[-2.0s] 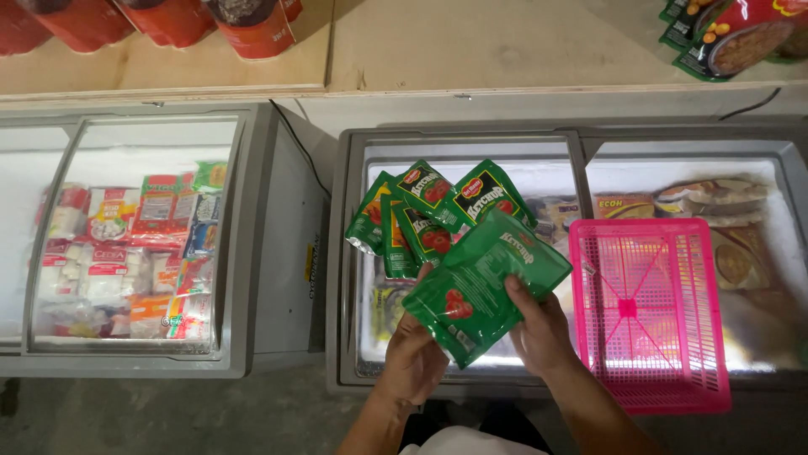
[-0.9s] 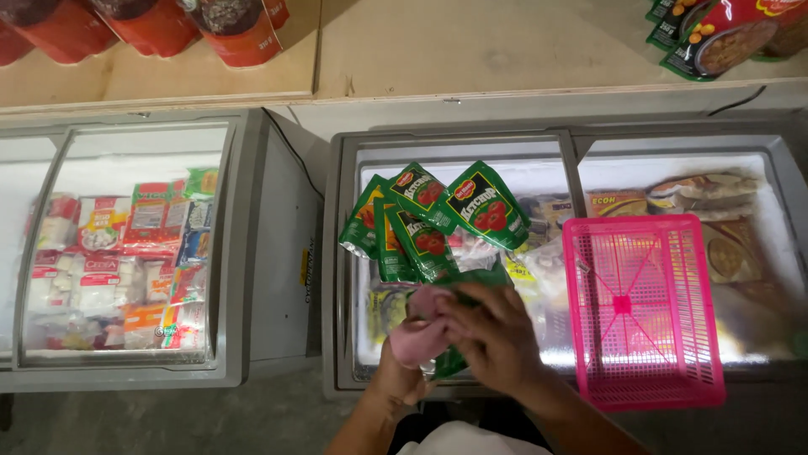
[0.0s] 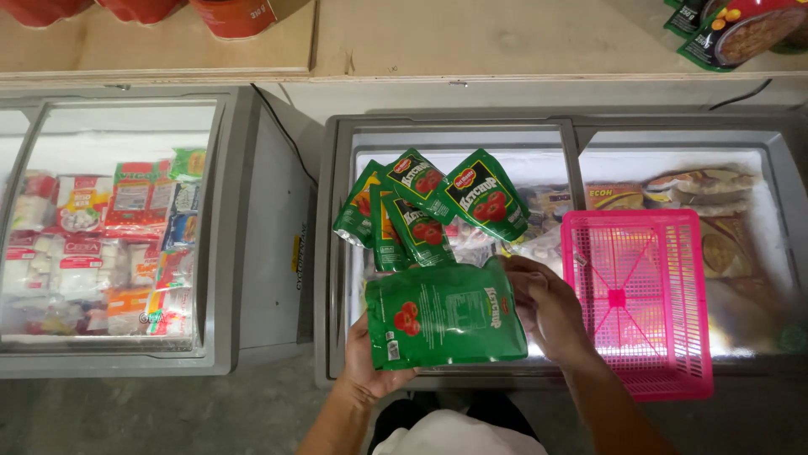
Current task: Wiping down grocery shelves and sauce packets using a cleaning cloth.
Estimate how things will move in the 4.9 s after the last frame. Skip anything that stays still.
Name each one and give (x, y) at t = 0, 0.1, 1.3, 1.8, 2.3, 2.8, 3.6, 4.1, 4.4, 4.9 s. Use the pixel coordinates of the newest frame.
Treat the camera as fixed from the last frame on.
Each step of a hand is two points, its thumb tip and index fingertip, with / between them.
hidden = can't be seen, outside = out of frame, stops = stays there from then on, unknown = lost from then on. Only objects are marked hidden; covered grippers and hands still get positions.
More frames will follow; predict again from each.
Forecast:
green Del Monte ketchup pouch: (444, 316) (450, 316) (451, 272) (440, 273) (481, 317) (463, 339) (469, 349) (465, 320) (454, 265) (451, 276)
pink cleaning cloth: (520, 283) (524, 299) (477, 309) (487, 307) (513, 284) (543, 256) (536, 242) (463, 248) (459, 289) (514, 288)
left hand: (379, 299)/(424, 297) (385, 302)/(428, 298) (385, 291)/(410, 275) (375, 291)/(400, 271) (353, 302)/(439, 291) (435, 326)/(468, 308) (451, 342)/(468, 316) (409, 274)/(468, 275) (406, 227)/(474, 237) (409, 243)/(464, 248)
right hand: (525, 275)/(512, 262) (523, 272)/(495, 268) (481, 323)/(468, 313) (483, 351)/(470, 344) (575, 257)/(550, 288) (537, 274)/(533, 253) (529, 241)/(534, 221) (485, 266)/(470, 240) (477, 316)/(456, 299) (520, 303)/(510, 280)

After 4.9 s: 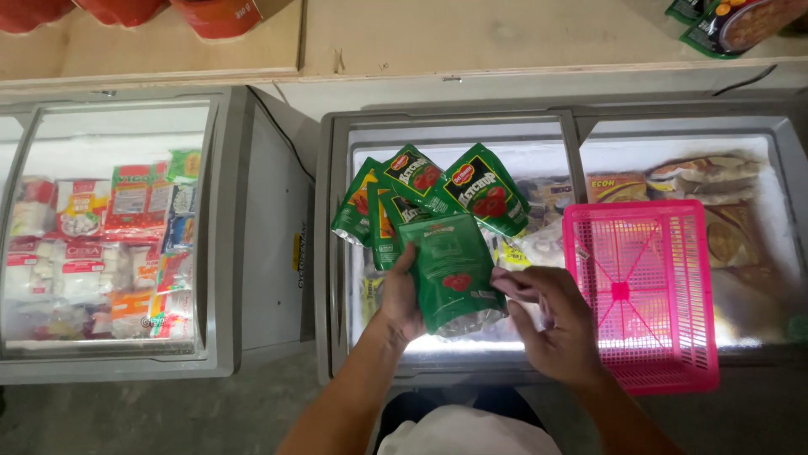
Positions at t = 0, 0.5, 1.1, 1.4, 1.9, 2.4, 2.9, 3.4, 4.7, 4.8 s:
green Del Monte ketchup pouch: (452, 273) (454, 290) (459, 294) (458, 291) (435, 277) (497, 278) (501, 288) (604, 161) outside outside
pink cleaning cloth: (515, 286) (509, 318) (524, 324) (534, 327) (513, 321) (525, 333) (565, 302) (614, 263) (682, 127) (703, 102)
left hand: (409, 240)/(465, 245) (444, 289)/(466, 283) (444, 298)/(470, 285) (437, 294)/(466, 275) (436, 303)/(446, 258) (504, 323)/(448, 240) (466, 241)/(485, 237) (595, 96)/(616, 106) outside outside
right hand: (521, 301)/(511, 278) (489, 317)/(489, 297) (504, 328)/(498, 301) (512, 333)/(516, 293) (509, 320)/(501, 314) (510, 299)/(491, 283) (541, 277)/(502, 275) (625, 224)/(601, 223) (701, 66)/(726, 24) (699, 82)/(699, 56)

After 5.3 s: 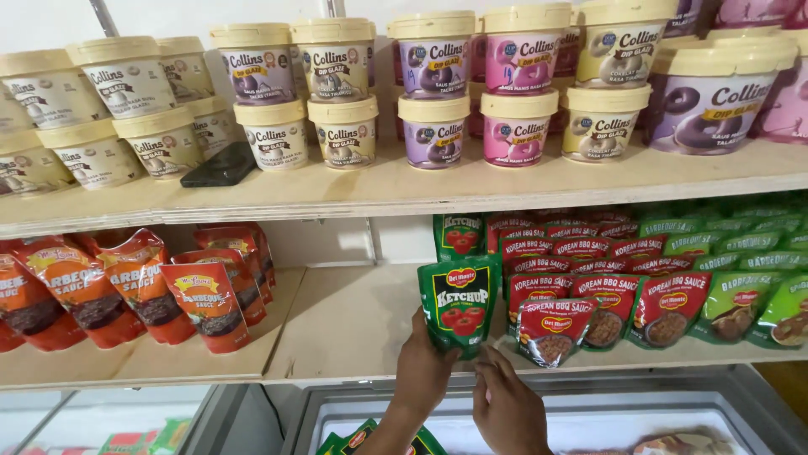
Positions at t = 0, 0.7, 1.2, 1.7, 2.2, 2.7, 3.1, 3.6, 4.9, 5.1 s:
green Del Monte ketchup pouch: (460, 305) (469, 249) (477, 245) (475, 245) (478, 242) (476, 241) (479, 241) (479, 241) hidden hidden
green Del Monte ketchup pouch: (425, 445) (425, 445) (425, 445) (425, 445) (425, 445) (425, 445) (425, 445) (425, 445) outside outside
pink cleaning cloth: hidden hidden hidden hidden hidden hidden hidden (502, 403) outside outside
left hand: (459, 349)/(429, 302) (468, 284)/(443, 252) (473, 277)/(446, 242) (471, 279)/(444, 242) (485, 291)/(448, 255) (481, 283)/(443, 253) (494, 283)/(442, 255) (491, 287)/(442, 260) outside outside
right hand: (480, 382)/(477, 360) (490, 390)/(483, 364) (488, 389)/(484, 359) (489, 394)/(484, 361) (487, 392)/(487, 362) (488, 393)/(485, 360) (488, 394)/(487, 358) (487, 392)/(485, 358) outside outside

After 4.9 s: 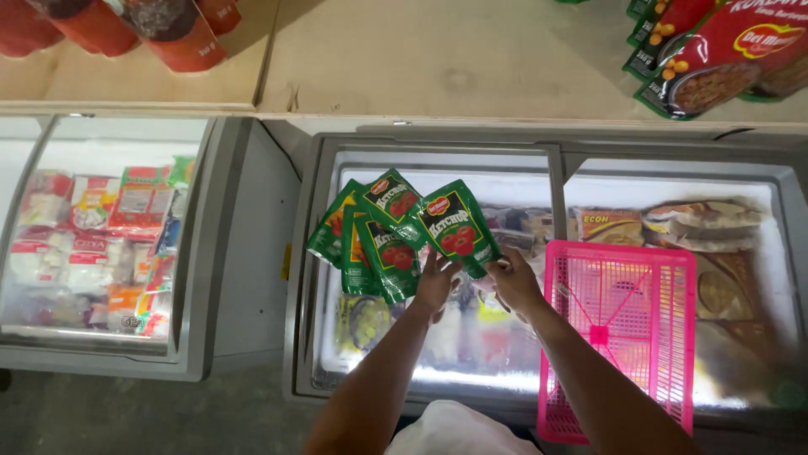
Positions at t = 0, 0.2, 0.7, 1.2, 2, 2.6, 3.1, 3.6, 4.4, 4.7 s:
green Del Monte ketchup pouch: (453, 230) (459, 248) (452, 278) (452, 280) (456, 292) (456, 292) (466, 286) (467, 293) (443, 331) (424, 327)
pink cleaning cloth: (486, 282) (482, 302) (479, 328) (476, 339) (491, 347) (487, 334) (482, 346) (453, 362) (545, 279) (513, 334)
left hand: (459, 263)/(440, 242) (464, 271)/(454, 257) (455, 294)/(426, 256) (450, 320)/(445, 277) (441, 313)/(438, 274) (437, 316)/(427, 280) (435, 299)/(454, 287) (412, 281)/(449, 276) (389, 300)/(421, 271) (364, 310)/(403, 293)
right hand: (487, 263)/(491, 246) (488, 274)/(487, 277) (475, 316)/(478, 287) (470, 314)/(475, 302) (479, 321)/(483, 294) (477, 333)/(481, 313) (469, 331)/(481, 315) (441, 348)/(453, 353) (544, 291)/(536, 264) (504, 305)/(490, 310)

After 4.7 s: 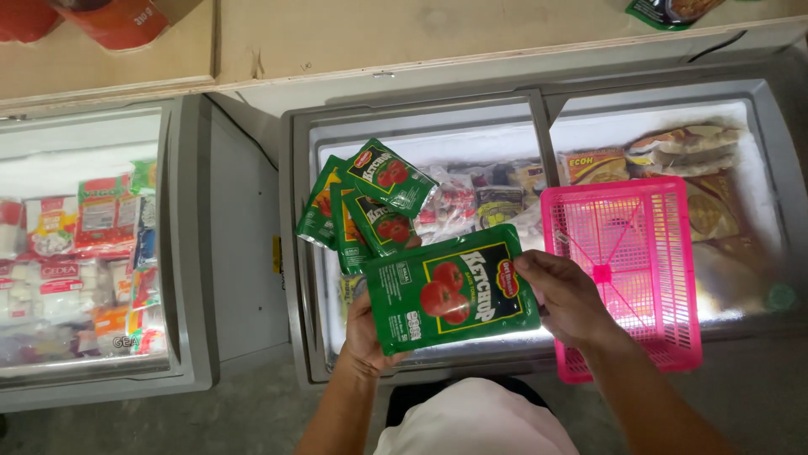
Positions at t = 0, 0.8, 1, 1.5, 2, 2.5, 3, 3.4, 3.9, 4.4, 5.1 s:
green Del Monte ketchup pouch: (452, 288) (453, 320) (453, 311) (457, 289) (432, 278) (445, 278) (446, 279) (444, 290) (458, 297) (484, 302) (477, 292)
pink cleaning cloth: (535, 291) (496, 268) (452, 268) (445, 278) (503, 265) (470, 307) (449, 325) (517, 304) (538, 320) (562, 340) (457, 293)
left hand: (380, 286)/(418, 264) (395, 289)/(428, 267) (413, 290)/(443, 280) (399, 276)/(432, 277) (371, 270)/(409, 257) (385, 270)/(424, 260) (384, 271)/(428, 265) (379, 284)/(412, 283) (388, 292)/(409, 287) (416, 310)/(437, 274) (421, 317)/(453, 299)
right hand: (523, 262)/(508, 270) (510, 280)/(483, 254) (471, 294)/(440, 270) (444, 309)/(424, 292) (492, 297)/(475, 276) (465, 342)/(449, 335) (455, 345)/(431, 330) (537, 269)/(501, 279) (529, 285)/(510, 288) (568, 267)/(554, 272) (457, 331)/(442, 296)

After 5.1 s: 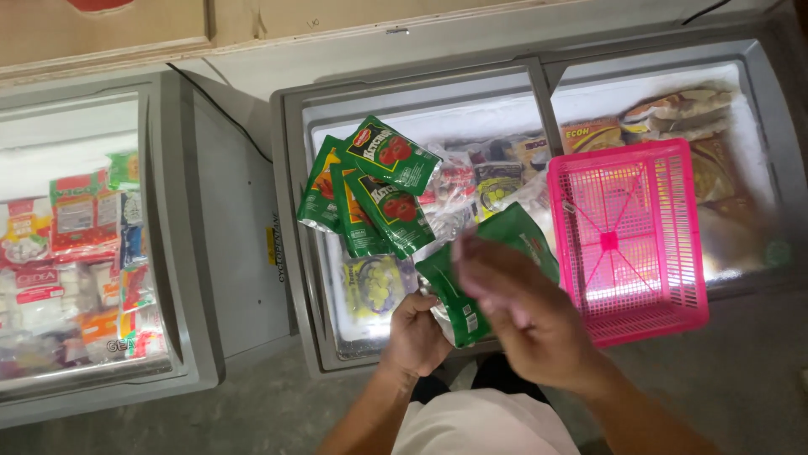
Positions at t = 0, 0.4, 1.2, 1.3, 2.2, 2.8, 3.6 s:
green Del Monte ketchup pouch: (486, 269) (472, 277) (447, 276) (464, 267) (442, 264) (468, 305) (456, 282)
pink cleaning cloth: (477, 265) (519, 239) (496, 247) (440, 288) (540, 240) (489, 258) (547, 319)
left hand: (431, 297)/(461, 278) (409, 298)/(436, 280) (404, 301)/(430, 279) (403, 301)/(440, 282) (390, 299)/(415, 278) (414, 318)/(449, 291) (386, 298)/(420, 286)
right hand: (479, 305)/(463, 269) (542, 246)/(527, 228) (516, 249)/(528, 215) (442, 319)/(437, 280) (544, 260)/(530, 236) (509, 268)/(493, 239) (529, 240)/(514, 252)

